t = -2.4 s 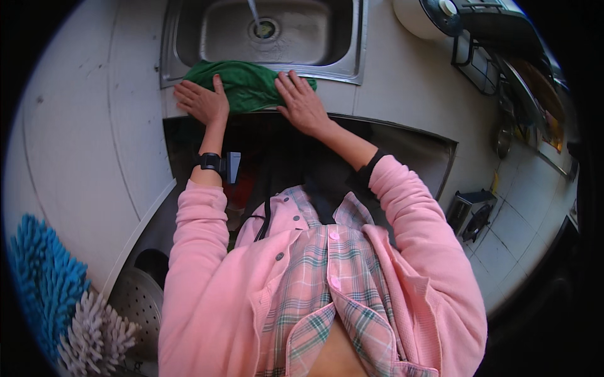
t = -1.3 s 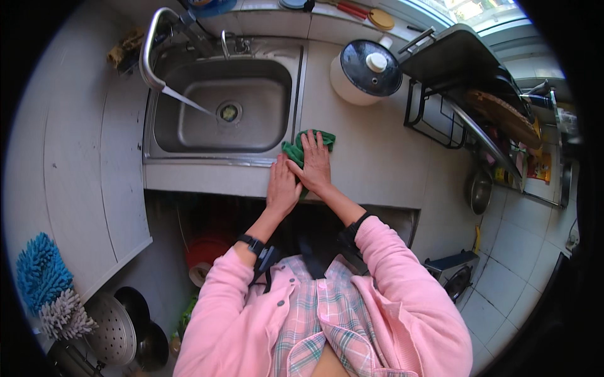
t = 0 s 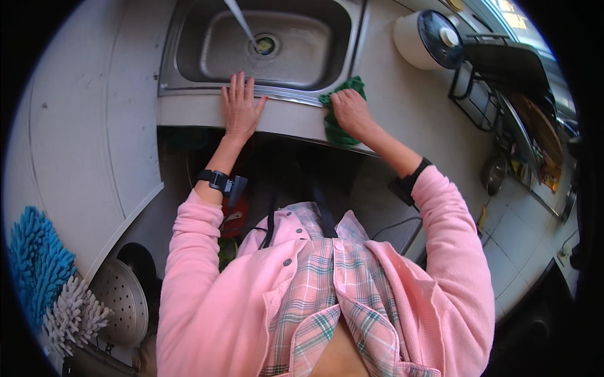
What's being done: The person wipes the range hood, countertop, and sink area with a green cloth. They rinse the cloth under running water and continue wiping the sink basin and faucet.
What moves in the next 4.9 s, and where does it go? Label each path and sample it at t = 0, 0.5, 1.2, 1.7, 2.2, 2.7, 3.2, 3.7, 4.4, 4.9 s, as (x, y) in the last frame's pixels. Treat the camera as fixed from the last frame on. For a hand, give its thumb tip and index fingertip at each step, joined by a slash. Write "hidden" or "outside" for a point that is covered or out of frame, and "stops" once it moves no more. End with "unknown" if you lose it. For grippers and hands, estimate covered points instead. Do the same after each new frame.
green cloth: (343, 111) (231, 100) (178, 43) (196, 12) outside outside (343, 30) (290, 24) (293, 75) (262, 74)
left hand: (265, 97)/(251, 78) (209, 101)/(199, 91) (191, 49)/(187, 29) outside outside (228, 19)/(236, 16) (254, 35)/(260, 36) (210, 53)/(214, 51) (234, 57)/(238, 60) (252, 51)/(257, 61)
right hand: (336, 104)/(337, 101) (212, 96)/(209, 86) (222, 47)/(219, 47) (271, 37)/(266, 38) outside (328, 8)/outside (342, 46)/(344, 42) (275, 48)/(282, 28) (315, 79)/(317, 77) (261, 59)/(263, 63)

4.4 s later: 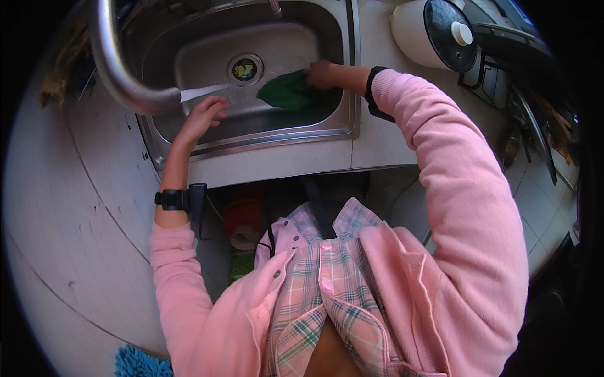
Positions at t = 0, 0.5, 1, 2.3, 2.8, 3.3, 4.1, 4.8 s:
green cloth: (288, 90) (257, 111) (235, 93) (232, 96) (241, 88) (242, 94) (290, 79) (292, 82)
left hand: (221, 102)/(225, 101) (238, 89)/(246, 93) (212, 65)/(225, 59) (211, 67)/(224, 63) (202, 64)/(242, 54) (257, 90)/(266, 87) (311, 92)/(305, 101) (310, 87)/(298, 87)
right hand: (313, 89)/(313, 85) (252, 98)/(254, 98) (203, 66)/(214, 62) (212, 62)/(217, 59) (208, 62)/(201, 62) (203, 77)/(199, 81) (270, 52)/(262, 59) (271, 47)/(266, 56)

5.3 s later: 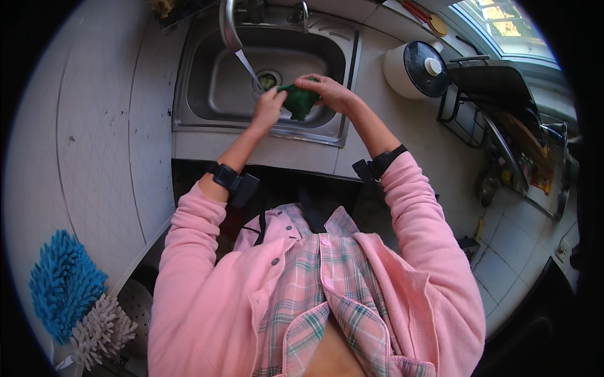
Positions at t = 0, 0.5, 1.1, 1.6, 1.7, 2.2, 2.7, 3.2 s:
green cloth: (298, 100) (294, 118) (312, 108) (374, 98) (401, 100) (367, 147) (369, 127) (367, 143)
left hand: (287, 90)/(286, 91) (281, 96)/(286, 94) (333, 103)/(341, 83) (332, 58)/(333, 53) (340, 66)/(349, 62) (316, 158)/(319, 156) (335, 143)/(342, 135) (330, 142)/(332, 140)
right hand: (301, 77)/(300, 83) (314, 119)/(310, 109) (342, 121)/(341, 111) (438, 117)/(434, 111) (455, 136)/(451, 128) (390, 189)/(387, 185) (382, 165)/(385, 155) (395, 173)/(392, 168)

